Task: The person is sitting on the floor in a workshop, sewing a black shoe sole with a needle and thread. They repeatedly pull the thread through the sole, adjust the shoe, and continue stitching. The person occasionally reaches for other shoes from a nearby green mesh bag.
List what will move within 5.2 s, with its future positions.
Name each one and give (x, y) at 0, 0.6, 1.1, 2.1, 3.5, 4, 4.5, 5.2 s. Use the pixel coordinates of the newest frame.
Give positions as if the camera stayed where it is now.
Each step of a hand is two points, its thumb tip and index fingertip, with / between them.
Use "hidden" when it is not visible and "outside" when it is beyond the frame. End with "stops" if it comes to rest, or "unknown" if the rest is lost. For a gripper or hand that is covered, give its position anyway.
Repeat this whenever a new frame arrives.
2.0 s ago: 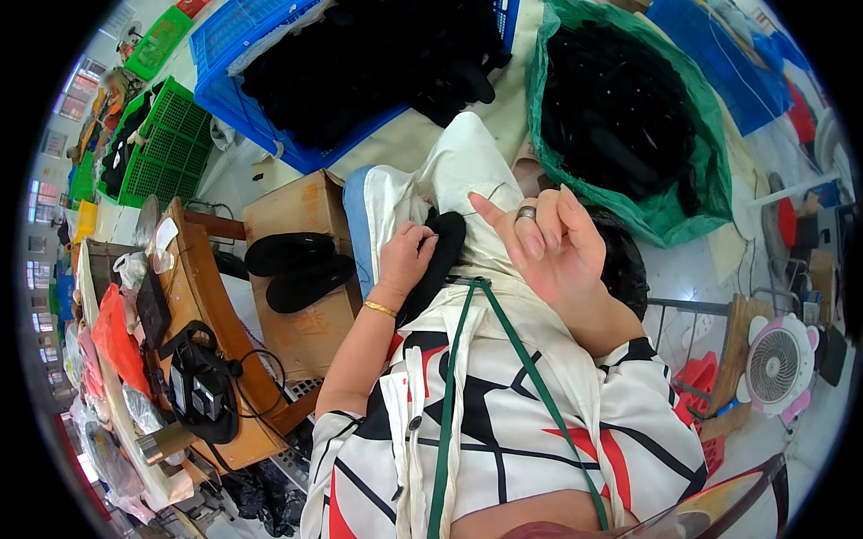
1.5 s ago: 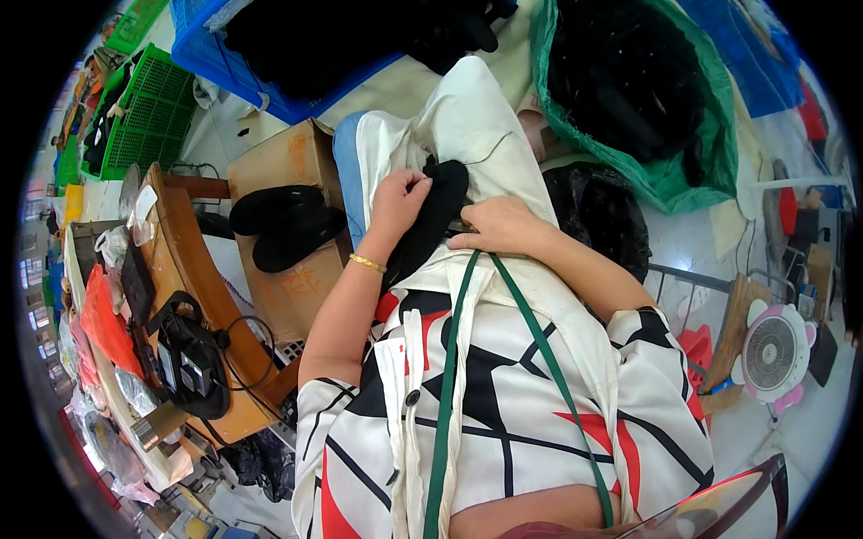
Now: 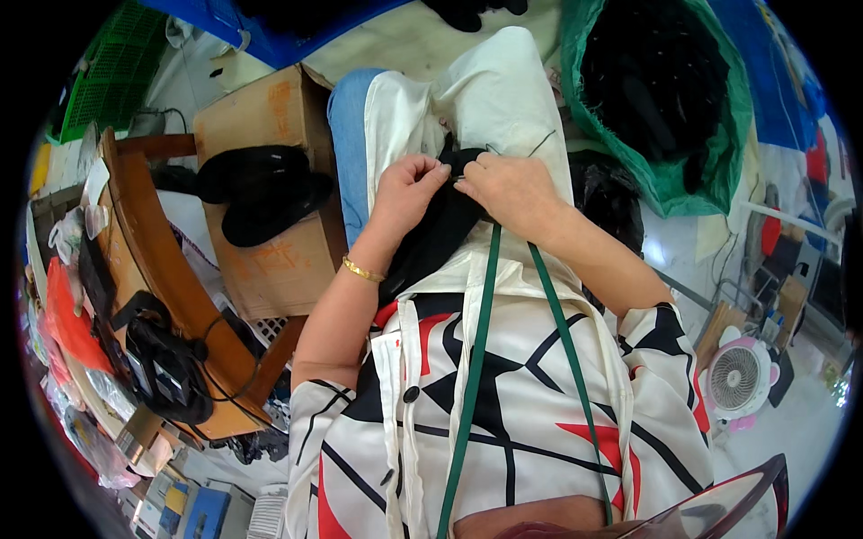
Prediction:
black cloth shoe: (434, 222) (440, 236) (436, 209) (449, 199) (427, 191) (443, 190) (467, 187) (493, 140)
needle with black thread: hidden (493, 162) (637, 150) (540, 153) (480, 175) (522, 148) (536, 152) (557, 158)
metal thread snips: (460, 178) (472, 201) (482, 219) stops
left hand: (445, 171)/(441, 177) (457, 204)/(450, 200) (428, 210)/(419, 208) (452, 226)/(443, 218) (459, 187)/(458, 192) (448, 178)/(443, 190) (477, 180)/(467, 183) (498, 182)/(489, 166)
right hand: (464, 195)/(478, 188) (488, 166)/(481, 171) (647, 149)/(641, 157) (545, 167)/(539, 159) (485, 192)/(489, 189) (523, 154)/(522, 157) (498, 165)/(501, 146) (535, 185)/(541, 172)

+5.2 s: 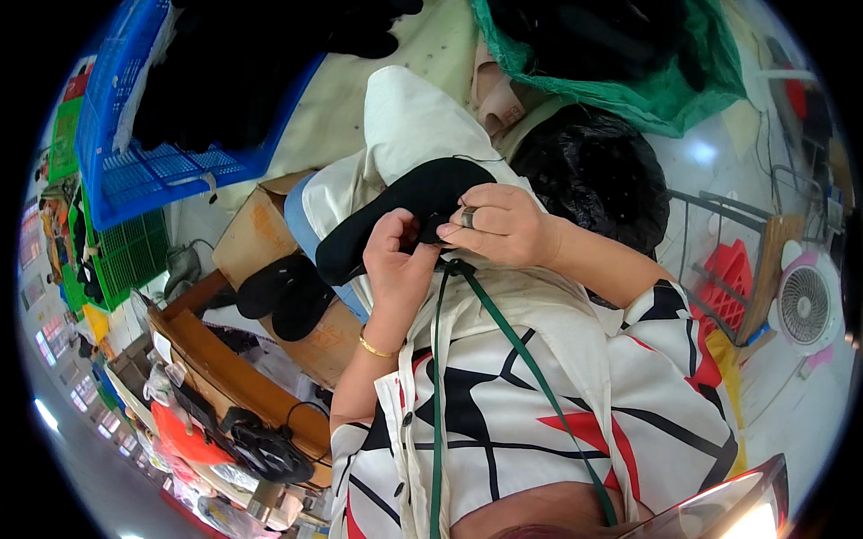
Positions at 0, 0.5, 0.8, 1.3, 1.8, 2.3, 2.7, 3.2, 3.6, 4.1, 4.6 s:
black cloth shoe: (402, 213) (406, 213) (418, 169) hidden hidden hidden hidden hidden hidden hidden hidden
needle with black thread: (465, 199) (476, 146) (480, 152) (487, 160) (494, 168) (538, 136) (579, 109) (530, 124) (493, 137) (450, 154) (389, 196)
black fabric bow: hidden hidden hidden hidden hidden hidden hidden hidden hidden (386, 221) (360, 221)
left hand: (435, 238)/(418, 230) (434, 230)/(411, 238) (412, 226)/(400, 207) (340, 230)/(322, 237) (274, 271)/(271, 281) (436, 316)/(427, 260) (366, 260)/(373, 263) (377, 243)/(380, 250) (382, 239)/(381, 248) (386, 223)/(376, 225) (349, 228)/(352, 232)
right hand: (457, 238)/(448, 231) (457, 207)/(460, 173) (503, 140)/(496, 141) (558, 116)/(549, 115) (501, 175)/(497, 171) (416, 364)/(404, 351) (579, 112)/(574, 127) (510, 89)/(513, 79) (524, 78)/(527, 75) (456, 162)/(459, 158) (377, 226)/(384, 224)

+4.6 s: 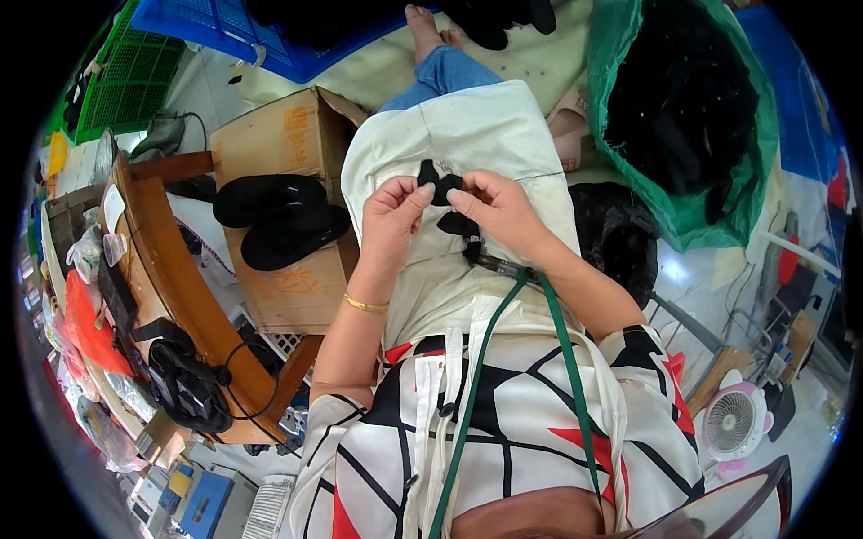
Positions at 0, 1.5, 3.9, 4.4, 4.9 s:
needle with black thread: (483, 179) (514, 173) hidden hidden hidden
black fabric bow: (440, 185) (468, 204) (451, 230) (451, 226) (435, 226)
left hand: (426, 185)/(424, 190) (465, 212)/(461, 202) (453, 240)/(451, 229) (452, 239)/(450, 226) (433, 234)/(431, 219)
right hand: (456, 199)/(459, 201) (490, 212)/(492, 192) (717, 502)/(709, 483) unknown

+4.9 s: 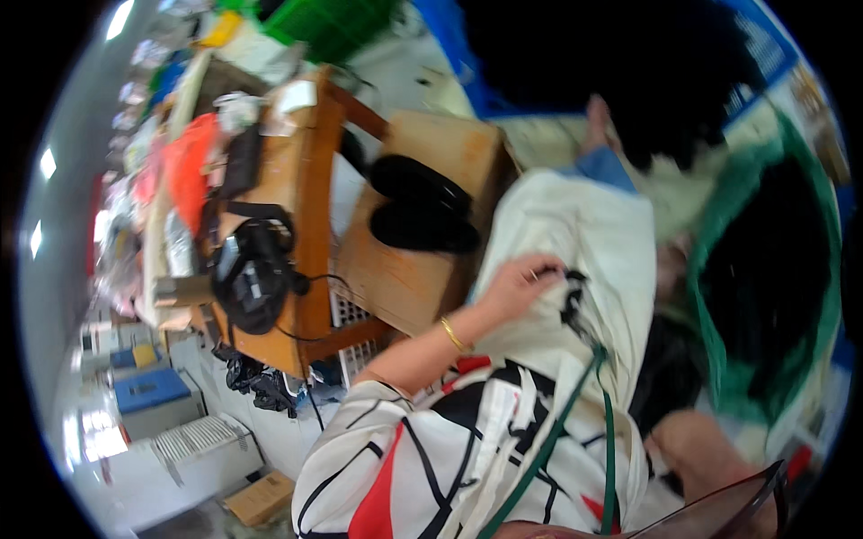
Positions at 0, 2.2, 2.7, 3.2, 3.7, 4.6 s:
needle with black thread: hidden (579, 321) (576, 312) (601, 315) (603, 303) (602, 299)
metal thread snips: (585, 334) hidden hidden (579, 334) (589, 309) (598, 319)
black fabric bow: (560, 275) (564, 332) (567, 335) (568, 304) stops
left hand: (554, 280)/(559, 268) (552, 327)/(569, 321) (554, 327)/(566, 321) (557, 303)/(561, 295) (546, 301)/(563, 299) (552, 305)/(559, 298)
right hand: outside (583, 328)/(583, 313) (578, 322)/(578, 319) (580, 350)/(597, 343) (597, 322)/(594, 325) (592, 321)/(601, 308)

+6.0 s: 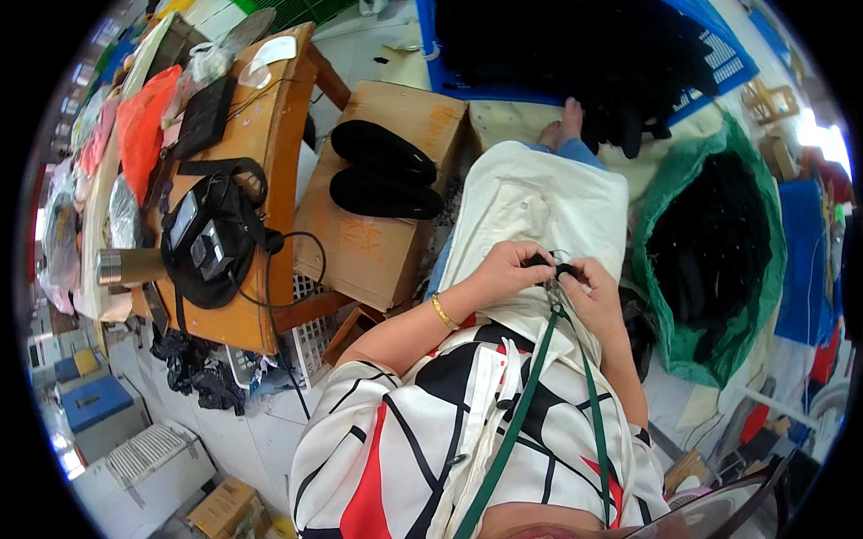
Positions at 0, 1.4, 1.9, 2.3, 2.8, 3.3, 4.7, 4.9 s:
black cloth shoe: (386, 194) (470, 206) (548, 264) (565, 268) (565, 244) (549, 257) stops
needle with black thread: hidden hidden hidden hidden hidden (635, 293) (577, 252) (602, 262)
black fabric bow: (556, 267) (562, 183) (596, 218) (610, 224) (564, 242) (547, 272) (562, 269) (557, 272)
left hand: (549, 271)/(552, 267) (471, 224)/(464, 223) (531, 269)/(530, 265) (558, 251)/(559, 259) (560, 235)/(568, 248) (556, 263)/(553, 256) (572, 245)/(567, 264) (565, 255)/(565, 263)
right hand: (566, 279)/(568, 270) (568, 193)/(557, 199) (601, 234)/(595, 234) (613, 236)/(610, 236) (571, 250)/(567, 257) (635, 303)/(624, 305) (580, 263)/(578, 256) (597, 275)/(593, 274)

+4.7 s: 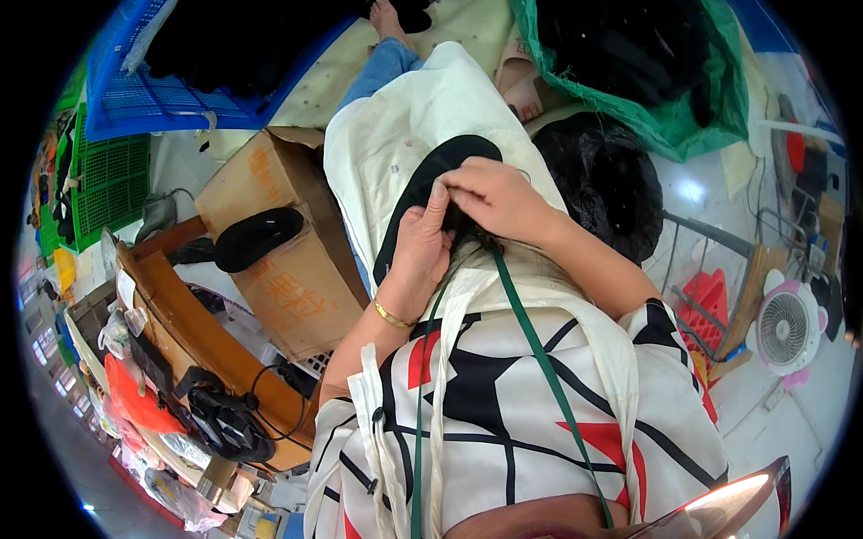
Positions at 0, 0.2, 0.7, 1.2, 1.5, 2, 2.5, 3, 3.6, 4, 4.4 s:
black cloth shoe: (429, 202) (435, 202) (437, 201) (437, 199) (438, 200) (438, 201) (439, 200) (436, 202) (396, 202) (430, 167) (427, 165)
needle with black thread: (446, 185) (488, 162) (466, 196) (463, 198) (466, 198) (466, 201) (467, 201) (464, 195) (454, 176) (476, 169) (519, 118)
black fabric bow: (450, 212) (453, 213) (455, 217) (455, 217) (457, 218) (455, 219) (457, 219) (454, 218) (436, 201) (424, 191) (420, 192)
left hand: (436, 181)/(455, 197) (445, 190)/(453, 194) (449, 197)/(453, 199) (450, 194)/(455, 187) (453, 197)/(456, 189) (446, 194)/(456, 193) (449, 193)/(458, 190) (449, 193)/(458, 194) (461, 201)/(452, 205) (435, 195)/(425, 183) (433, 188)/(423, 185)
right hand: (459, 192)/(452, 185) (492, 182)/(490, 181) (481, 210)/(477, 209) (479, 210)/(477, 209) (480, 209)/(479, 212) (475, 210)/(474, 210) (478, 209)/(474, 208) (469, 201)/(475, 199) (462, 175)/(467, 172) (480, 150)/(476, 160) (520, 127)/(517, 129)

